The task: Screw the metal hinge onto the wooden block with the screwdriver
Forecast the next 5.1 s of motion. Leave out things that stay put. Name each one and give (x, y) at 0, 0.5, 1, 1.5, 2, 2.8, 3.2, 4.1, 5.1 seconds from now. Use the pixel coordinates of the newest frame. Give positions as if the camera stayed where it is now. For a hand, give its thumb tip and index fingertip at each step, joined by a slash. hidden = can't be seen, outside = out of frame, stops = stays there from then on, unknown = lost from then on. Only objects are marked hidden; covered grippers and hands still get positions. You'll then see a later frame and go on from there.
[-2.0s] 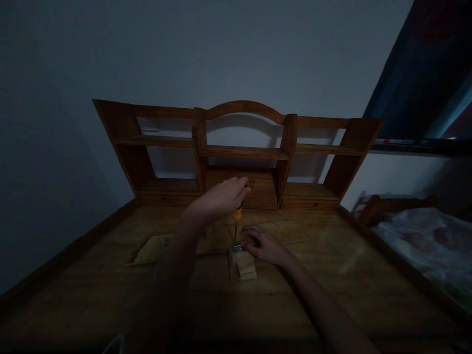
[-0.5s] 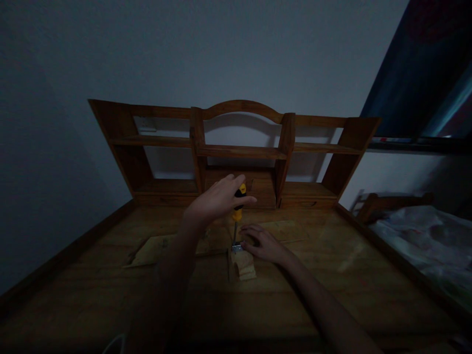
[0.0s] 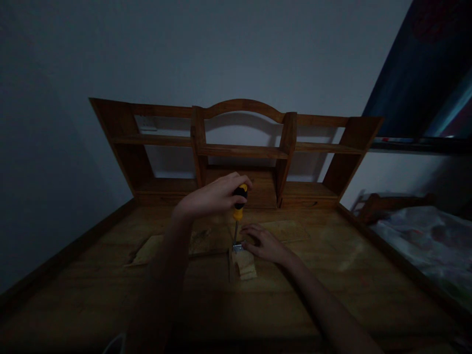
left hand: (247, 200)/(252, 192) (248, 199)/(250, 196) (256, 200)/(242, 194) (250, 202)/(248, 195) (251, 198)/(254, 193) (256, 196)/(248, 194) (243, 198)/(249, 197) (238, 205)/(250, 195) (251, 201)/(241, 193)

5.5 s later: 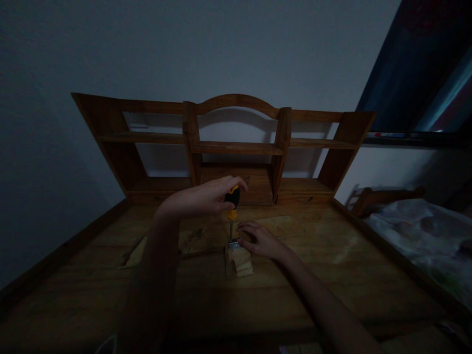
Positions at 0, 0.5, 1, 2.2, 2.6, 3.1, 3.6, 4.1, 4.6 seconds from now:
left hand: (237, 205)/(246, 193) (243, 201)/(241, 190) (246, 195)/(231, 192) (241, 199)/(248, 187) (246, 193)/(229, 188) (241, 198)/(243, 186) (249, 189)/(239, 188) (242, 199)/(245, 195) (231, 198)/(241, 188)

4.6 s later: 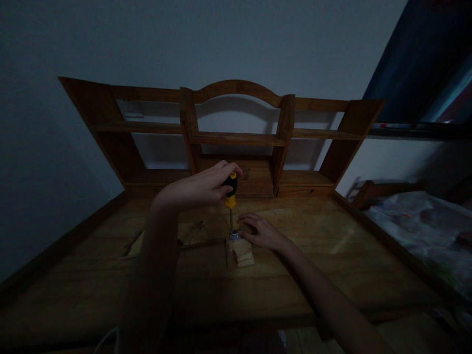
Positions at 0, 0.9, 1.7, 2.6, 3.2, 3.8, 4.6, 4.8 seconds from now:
left hand: (232, 189)/(242, 180) (259, 193)/(235, 182) (237, 189)/(242, 181) (254, 179)/(244, 180) (239, 190)/(251, 173) (249, 191)/(243, 178) (243, 196)/(250, 183) (241, 197)/(243, 183)

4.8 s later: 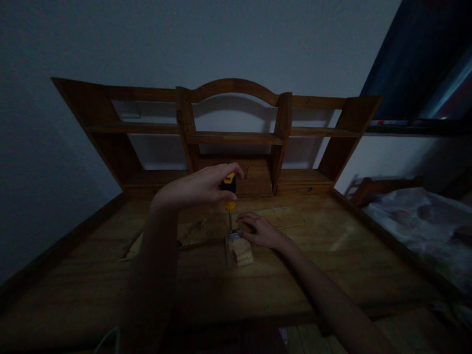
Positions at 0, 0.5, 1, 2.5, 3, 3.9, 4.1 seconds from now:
left hand: (239, 196)/(242, 182) (248, 188)/(244, 178) (251, 190)/(241, 181) (239, 180)/(228, 180) (233, 185)/(236, 181) (243, 183)/(239, 182) (246, 184)/(240, 186)

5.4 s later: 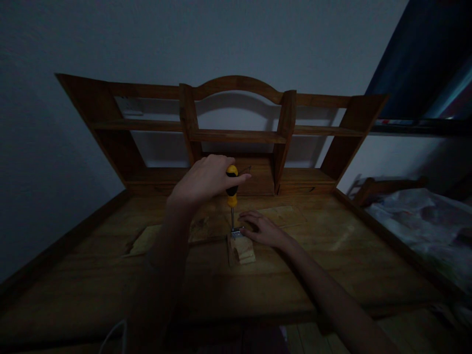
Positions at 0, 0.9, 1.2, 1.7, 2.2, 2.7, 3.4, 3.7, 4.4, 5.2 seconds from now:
yellow and black screwdriver: (232, 198) (225, 169) (223, 166) (225, 168) (224, 169) (224, 168) (225, 170) (224, 170) (222, 168) (220, 169)
left hand: (248, 176)/(232, 176) (238, 149)/(217, 146) (229, 139)/(216, 136) (230, 141)/(217, 141) (237, 142)/(215, 143) (233, 141)/(216, 142) (230, 142)/(217, 142) (229, 142)/(218, 143) (228, 143)/(214, 141) (225, 141)/(214, 142)
right hand: (242, 231)/(238, 221) (236, 231)/(231, 222) (229, 232)/(233, 230) (230, 229)/(233, 231) stops

